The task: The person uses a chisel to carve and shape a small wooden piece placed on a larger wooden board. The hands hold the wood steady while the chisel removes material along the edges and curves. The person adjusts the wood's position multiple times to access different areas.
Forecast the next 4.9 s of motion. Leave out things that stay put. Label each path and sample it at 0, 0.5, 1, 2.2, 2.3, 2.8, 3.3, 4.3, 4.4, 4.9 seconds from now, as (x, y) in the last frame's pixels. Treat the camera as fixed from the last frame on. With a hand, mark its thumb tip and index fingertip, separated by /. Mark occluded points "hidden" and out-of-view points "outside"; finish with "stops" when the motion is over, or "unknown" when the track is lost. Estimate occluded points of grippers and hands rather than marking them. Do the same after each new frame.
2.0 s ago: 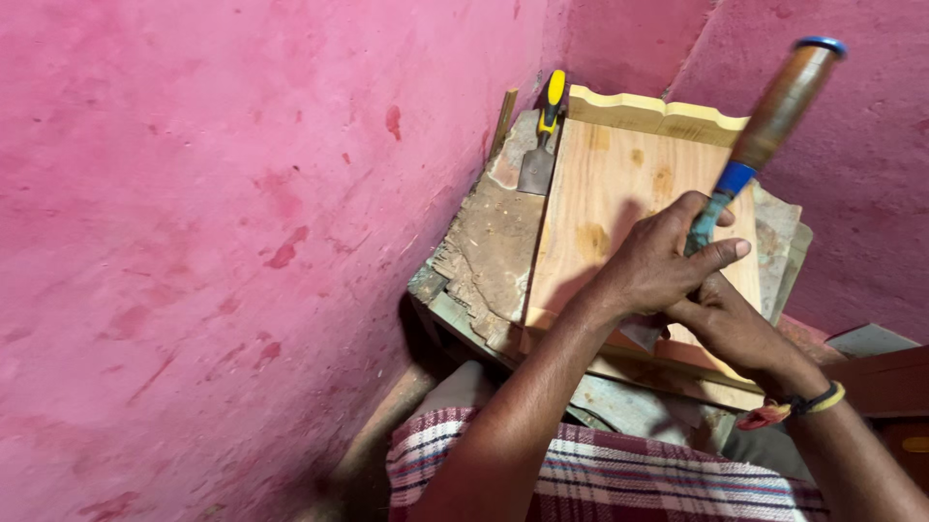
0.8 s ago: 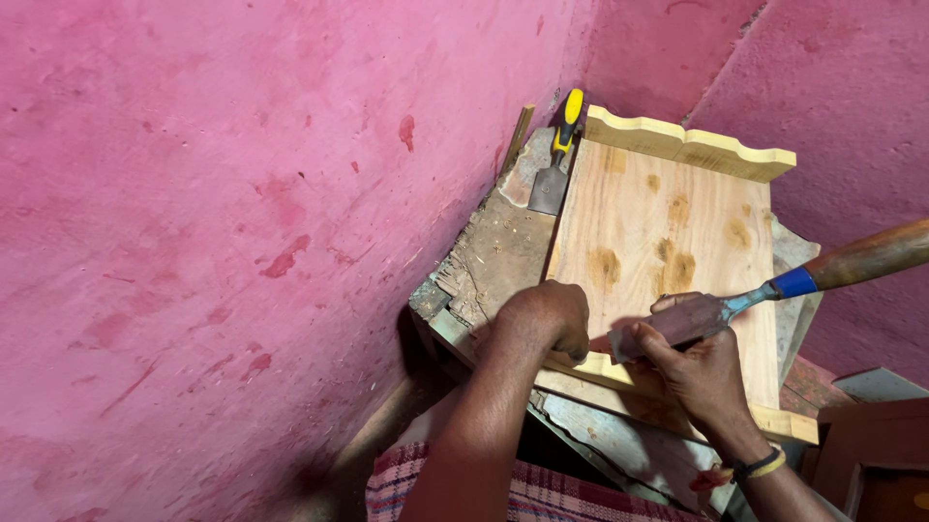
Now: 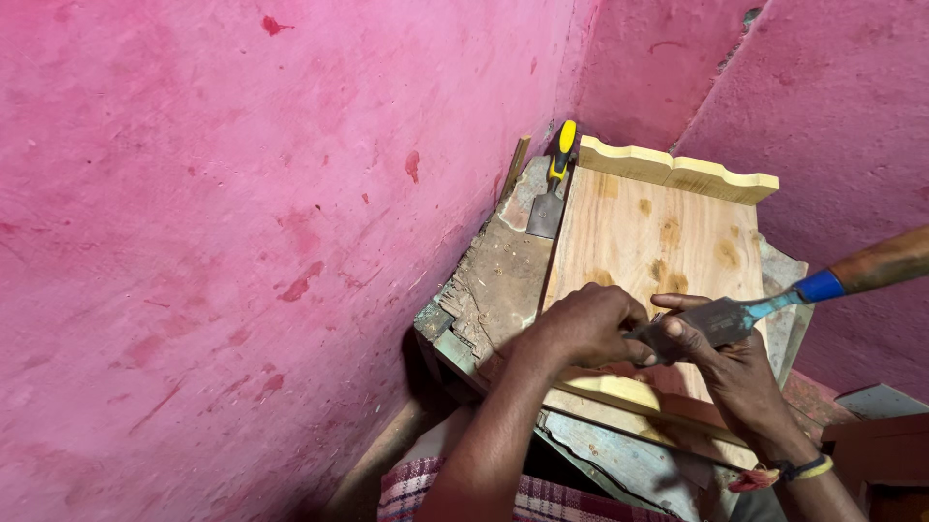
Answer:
wooden-handled chisel with blue collar: (784, 299) (793, 332) (812, 343) (721, 321) (726, 322) (767, 337) (717, 322) (732, 319) (722, 314) (765, 325)
wooden board with scalloped rails: (658, 284) (658, 284) (658, 284) (620, 287) (622, 289) (618, 286) (621, 287) (632, 284) stops
left hand: (644, 369)/(640, 342) (660, 344)/(668, 327) (657, 373)/(659, 330) (575, 386)/(556, 358) (573, 383)/(556, 351) stops
right hand: (674, 330)/(659, 310) (698, 319)/(685, 326) (698, 333)/(694, 320) (628, 341)/(625, 338) (634, 345)/(631, 347) (676, 352)/(672, 347) (624, 340)/(621, 335) (639, 335)/(635, 335) (629, 333)/(625, 329) (676, 348)/(672, 346)

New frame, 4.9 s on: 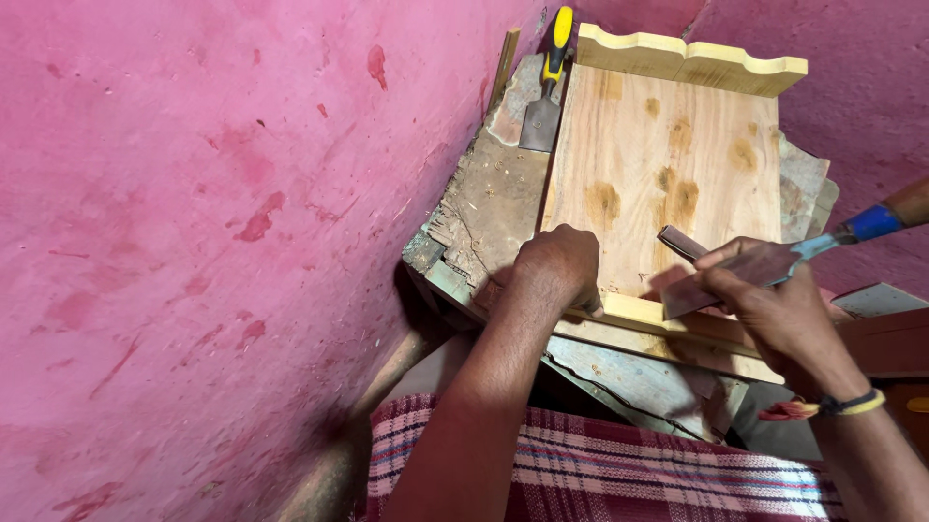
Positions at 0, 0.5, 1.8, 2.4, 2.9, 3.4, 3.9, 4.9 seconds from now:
wooden-handled chisel with blue collar: (822, 244) (784, 241) (856, 286) (749, 238) (731, 258) (820, 267) (826, 310) (823, 342)
wooden board with scalloped rails: (663, 199) (669, 200) (679, 204) (679, 204) (679, 204) (675, 213) (675, 216) (678, 225)
left hand: (591, 319)/(573, 278) (592, 321)/(573, 278) (724, 207)/(724, 220) (628, 140)/(630, 156) (660, 149)/(653, 178) (563, 309)/(563, 281) (576, 295)/(565, 275) (562, 292)/(548, 263)
right hand: (708, 274)/(703, 272) (666, 261)/(663, 256) (748, 237)/(738, 220) (744, 293)/(751, 278) (722, 288)/(743, 267) (787, 286)/(809, 313) (804, 320)/(799, 330) (803, 354)/(784, 365)

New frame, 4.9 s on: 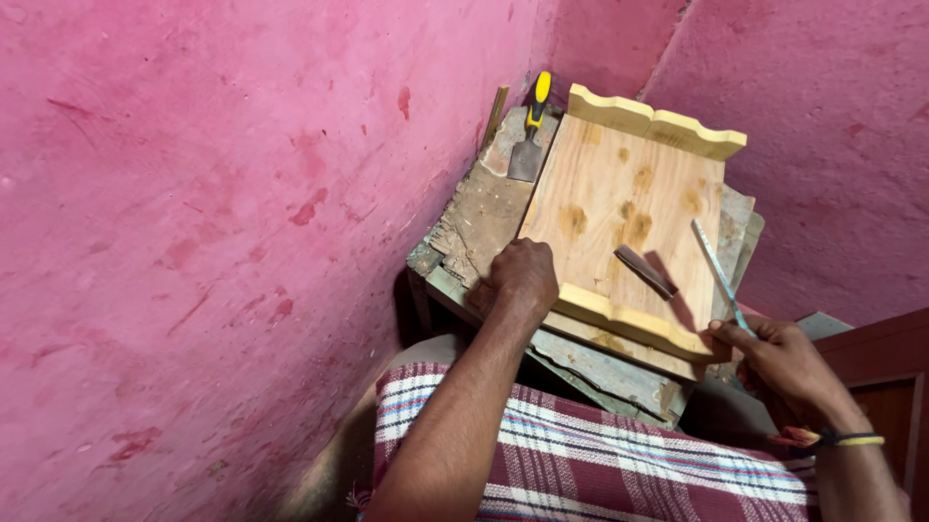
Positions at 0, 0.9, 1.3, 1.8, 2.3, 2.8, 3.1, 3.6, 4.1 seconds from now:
wooden-handled chisel with blue collar: (740, 320) (704, 355) (691, 368) (666, 353) (656, 325) (647, 304) (642, 303) (639, 302) (695, 285)
wooden board with scalloped rails: (627, 231) (621, 248) (633, 255) (639, 244) (639, 221) (645, 211) (643, 210) (645, 207) (647, 203)
left hand: (539, 285)/(527, 263) (519, 281)/(504, 259) (520, 275)/(509, 249) (513, 251)/(513, 225) (522, 226)/(498, 176) (568, 234)/(499, 178) (543, 226)/(498, 172) (538, 225)/(497, 168) (550, 241)/(519, 183)
right hand: (726, 330)/(714, 343) (667, 384)/(676, 366) (653, 397)/(667, 383) (636, 369)/(654, 363) (631, 340)/(647, 337) (624, 324)/(641, 324) (621, 320)/(635, 319) (617, 316)/(630, 316) (699, 271)/(681, 247)

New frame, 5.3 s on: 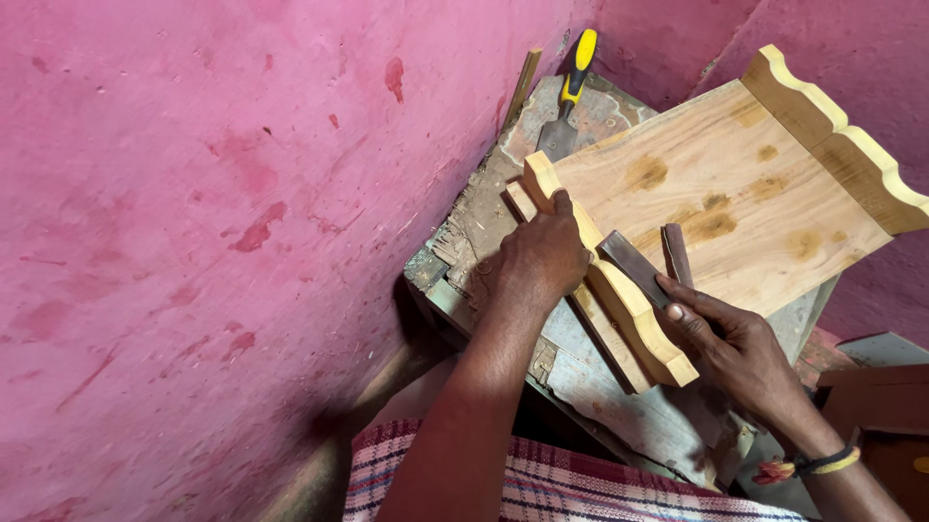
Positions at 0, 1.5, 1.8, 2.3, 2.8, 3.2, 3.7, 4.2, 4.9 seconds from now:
wooden-handled chisel with blue collar: (676, 307) (678, 301) (680, 301) (678, 297) (674, 301) (670, 298) (666, 288) (667, 296) (663, 280)
left hand: (584, 256)/(550, 188) (592, 261)/(542, 210) (594, 260)/(552, 220) (596, 261)/(548, 219) (590, 263)/(551, 224) (576, 263)/(554, 234) (577, 258)/(554, 234) (588, 265)/(550, 224) (595, 266)/(544, 217)
right hand: (671, 313)/(662, 291) (683, 306)/(671, 277) (681, 306)/(667, 271) (674, 303)/(670, 278) (670, 302)/(662, 280) (667, 303)/(658, 274) (670, 296)/(662, 274) (660, 297)/(655, 272) (657, 279)/(655, 264)

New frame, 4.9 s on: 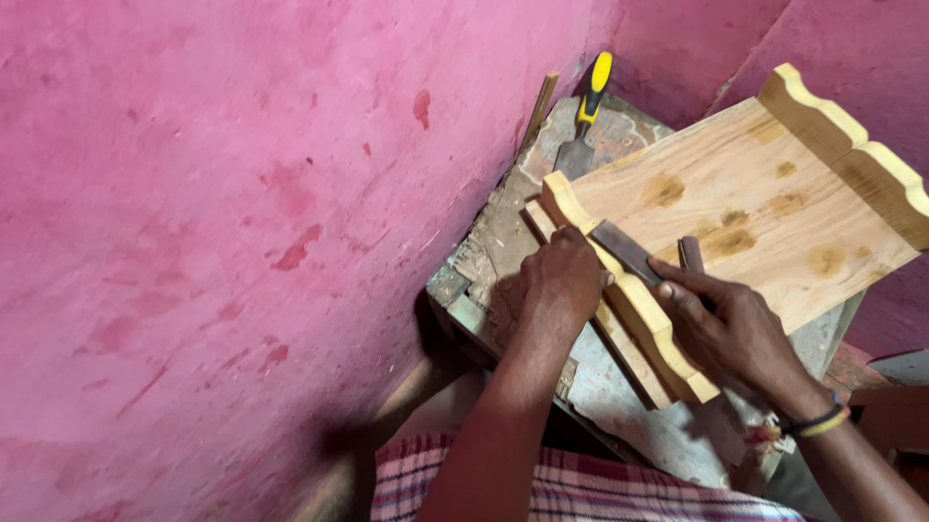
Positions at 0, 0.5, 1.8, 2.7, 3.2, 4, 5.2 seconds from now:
wooden-handled chisel with blue collar: (674, 296) (675, 300) (701, 329) (691, 323) stops
right hand: (667, 295)/(666, 280) (660, 293)/(651, 267) (701, 333)/(687, 304) (688, 328)/(680, 302) (694, 329)/(683, 304) (692, 331)/(683, 303) (686, 327)/(681, 300)

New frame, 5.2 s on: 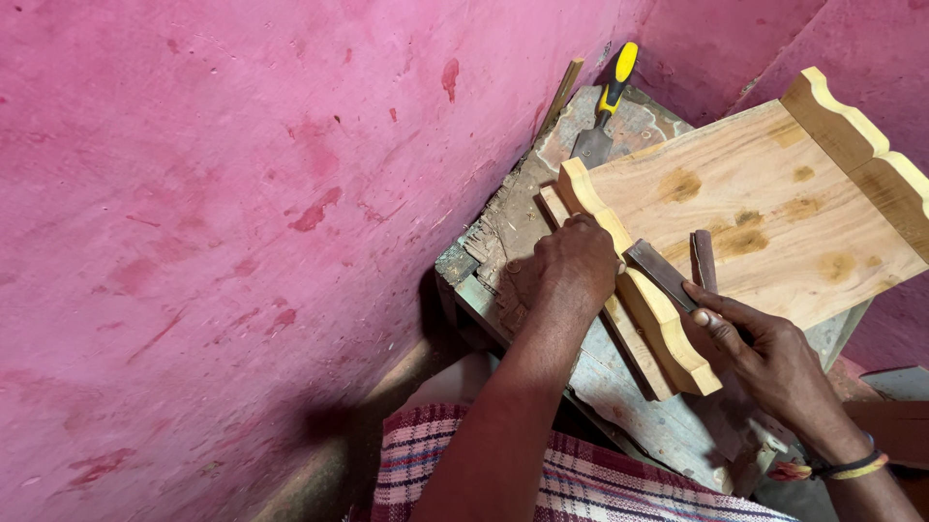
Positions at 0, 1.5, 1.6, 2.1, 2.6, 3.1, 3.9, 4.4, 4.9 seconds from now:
wooden-handled chisel with blue collar: (703, 319) (703, 316) (700, 315) (695, 314) (692, 308) (676, 291) (679, 285) (685, 302) (689, 306)
left hand: (609, 268)/(570, 226) (601, 267)/(582, 241) (609, 267)/(585, 241) (599, 268)/(565, 225) (598, 261)/(571, 232) (616, 270)/(582, 248) (607, 267)/(568, 226) (603, 261)/(581, 239) (603, 264)/(577, 242)
right hand: (698, 322)/(694, 295) (700, 318)/(696, 293) (702, 321)/(695, 292) (697, 322)/(688, 294) (693, 314)/(686, 289) (671, 287)/(670, 270) (674, 284)/(674, 267) (683, 303)/(678, 278) (693, 309)/(680, 288)

